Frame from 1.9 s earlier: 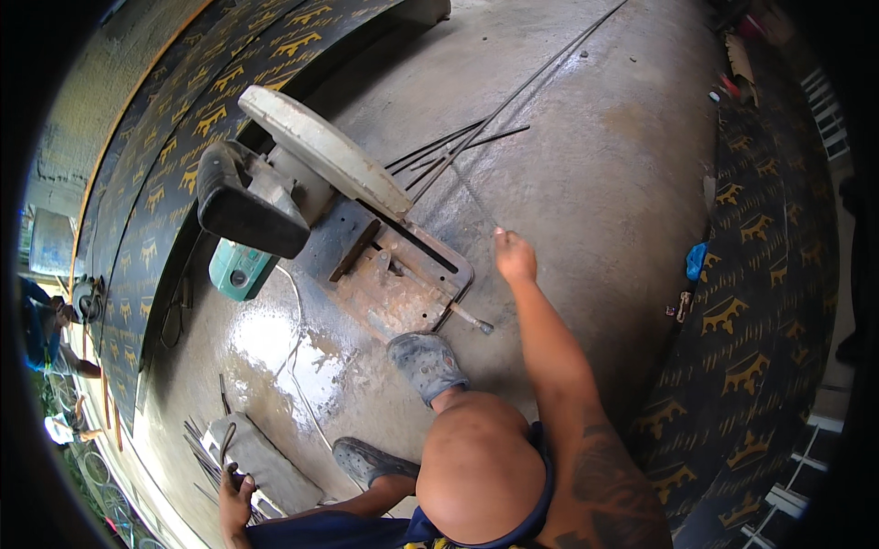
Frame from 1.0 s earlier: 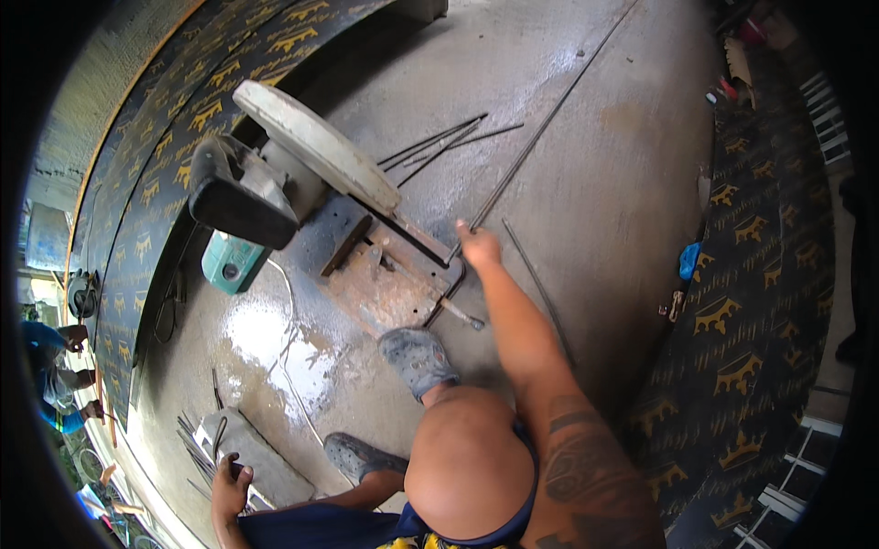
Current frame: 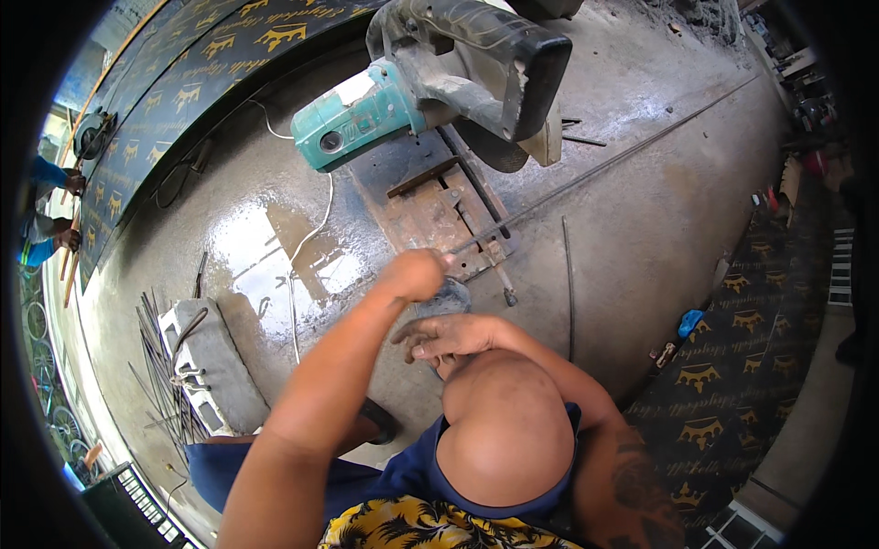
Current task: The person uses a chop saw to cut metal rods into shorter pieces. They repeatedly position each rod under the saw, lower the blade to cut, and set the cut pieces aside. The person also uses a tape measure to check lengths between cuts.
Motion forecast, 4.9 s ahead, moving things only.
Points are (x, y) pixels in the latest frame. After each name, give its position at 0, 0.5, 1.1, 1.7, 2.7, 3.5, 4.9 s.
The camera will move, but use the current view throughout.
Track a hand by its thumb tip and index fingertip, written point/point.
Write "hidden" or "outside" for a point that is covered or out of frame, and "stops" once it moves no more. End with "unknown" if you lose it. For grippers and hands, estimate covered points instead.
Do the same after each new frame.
teal chop saw: (433, 110) (433, 110) (433, 110) (429, 111) (447, 161) (444, 162) (443, 107)
long metal rods: (597, 167) (456, 160) (371, 206) (402, 191) (579, 117) (579, 119) hidden
left hand: (449, 256)/(434, 265) (313, 247)/(305, 256) (276, 283)/(270, 286) (268, 287)/(262, 287) (265, 284)/(260, 289) (265, 283)/(261, 288) (158, 453)/(154, 458)
right hand: (414, 354)/(400, 346) (429, 349)/(418, 343) (550, 77)/(569, 66) (427, 50)/(461, 48) (478, 175)/(517, 130) (479, 179)/(514, 135) outside

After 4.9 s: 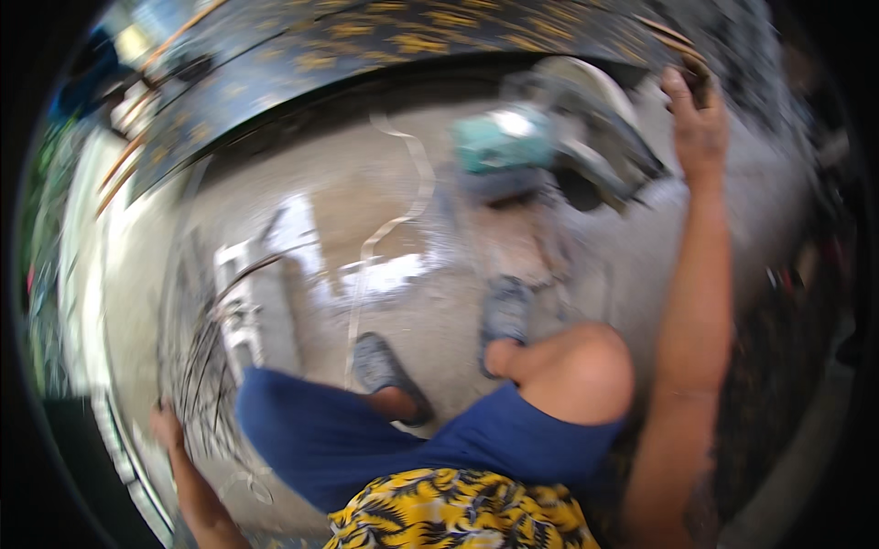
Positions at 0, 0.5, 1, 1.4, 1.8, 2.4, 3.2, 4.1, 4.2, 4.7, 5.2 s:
teal chop saw: (549, 148) (549, 148) (549, 148) (549, 148) (549, 148) (549, 148) (549, 148) (542, 129) (540, 128) (544, 179) (536, 179)
short metal rod: hidden (598, 305) (596, 243) (599, 262) (608, 303) stops
long metal rods: hidden (700, 184) (700, 184) (700, 184) (700, 184) (683, 224) (543, 172) (427, 185) (428, 184) (451, 195) (463, 202)
cut metal rod pieces: (162, 384) (213, 259) hidden hidden hidden hidden hidden hidden hidden hidden hidden
left hand: (165, 399)/(158, 403) (211, 298)/(207, 279) (237, 285)/(236, 276) (237, 285)/(231, 268) (243, 285)/(239, 272) (466, 295)/(461, 263) (382, 223)/(366, 230) (346, 247)/(334, 251) (345, 247)/(333, 252) stops
right hand: (665, 84)/(672, 78) (590, 350)/(602, 353) (592, 276)/(592, 281) (596, 295)/(593, 302) (599, 307)/(602, 313) (568, 264)/(563, 274) (523, 294)/(512, 295) (556, 79)/(571, 94) (557, 87)/(573, 100) (573, 188)/(596, 176) (573, 195)/(597, 172)

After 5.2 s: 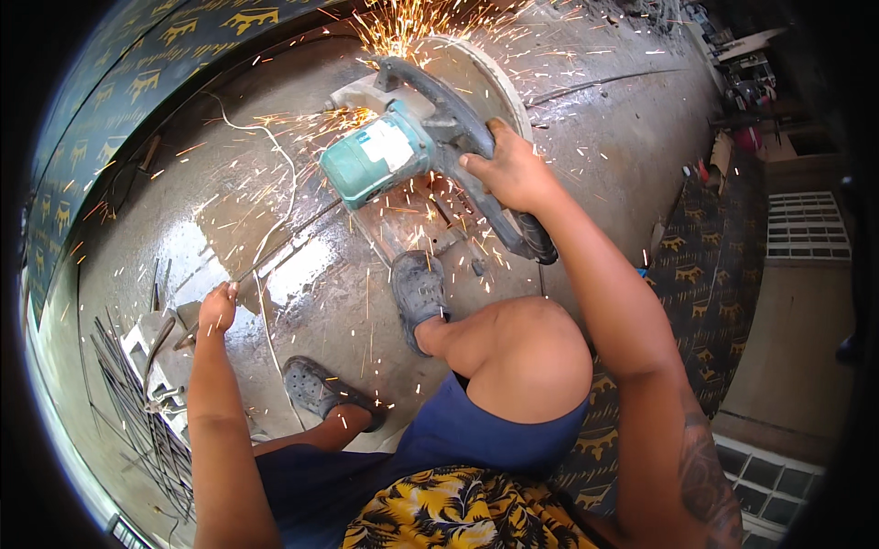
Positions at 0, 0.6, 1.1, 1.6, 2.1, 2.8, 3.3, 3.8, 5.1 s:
teal chop saw: (419, 144) (418, 145) (418, 104) (430, 91) stops
short metal rod: (543, 279) (543, 279) (543, 279) (543, 279) (542, 243) (540, 235) (517, 160) (540, 243) (561, 254)
long metal rods: (336, 205) (553, 95) (658, 114) (658, 114) (658, 114) (658, 114) (658, 114) (658, 114) (481, 150)
cut metal rod pieces: hidden hidden (273, 243) (164, 470) (113, 366) hidden hidden hidden hidden
left hand: (234, 283)/(229, 292) (234, 283)/(229, 292) (225, 287)/(216, 305) (163, 463)/(172, 473) (117, 399)/(109, 396) (144, 362)/(142, 351) (150, 367)/(148, 357) (148, 361)/(145, 349) (304, 241)/(285, 261)
right hand: (468, 161)/(493, 125) (466, 178)/(494, 142) (418, 50)/(457, 38) (609, 13)/outside (524, 281)/(540, 274) (526, 263)/(531, 266) (509, 197)/(505, 206) (533, 261)/(538, 266) (408, 306)/(392, 319)

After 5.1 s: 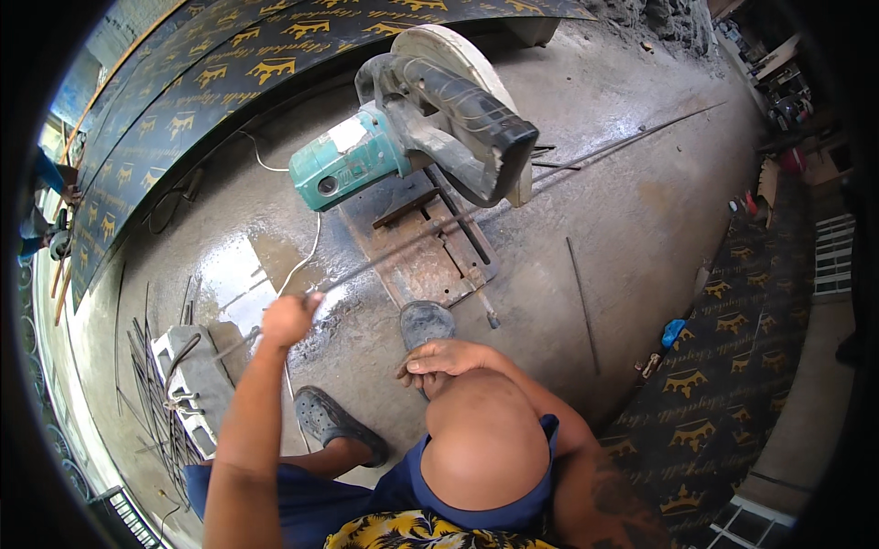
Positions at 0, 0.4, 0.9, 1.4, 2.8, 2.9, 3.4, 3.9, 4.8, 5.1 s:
teal chop saw: (405, 144) (405, 144) (410, 148) (427, 181) (433, 180) (434, 178) (434, 186) (409, 127) (409, 116) (409, 116)
short metal rod: (584, 305) (584, 305) (584, 305) (584, 305) (584, 305) (584, 305) (584, 305) (584, 305) (584, 305) (585, 278)
long metal rods: (460, 217) (409, 207) (389, 215) (328, 247) (328, 242) (330, 241) (572, 101) (628, 124) stops
cut metal rod pieces: hidden hidden hidden hidden hidden hidden hidden (315, 267) (151, 475) (136, 394)
left hand: (321, 296)/(306, 312) (260, 308)/(251, 316) (262, 307)/(253, 317) (263, 299)/(253, 314) (263, 296)/(258, 302) (263, 297)/(259, 303) (264, 297)/(259, 302) (263, 300)/(257, 309) (150, 479)/(151, 488) (142, 422)/(136, 425)
right hand: (409, 366)/(398, 376) (531, 238)/(534, 247) (389, 97)/(417, 105) (457, 193)/(474, 164) (478, 206)/(492, 171) (478, 208)/(494, 170) (476, 219)/(496, 181) (402, 64)/(428, 63) outside (579, 306)/(598, 297)

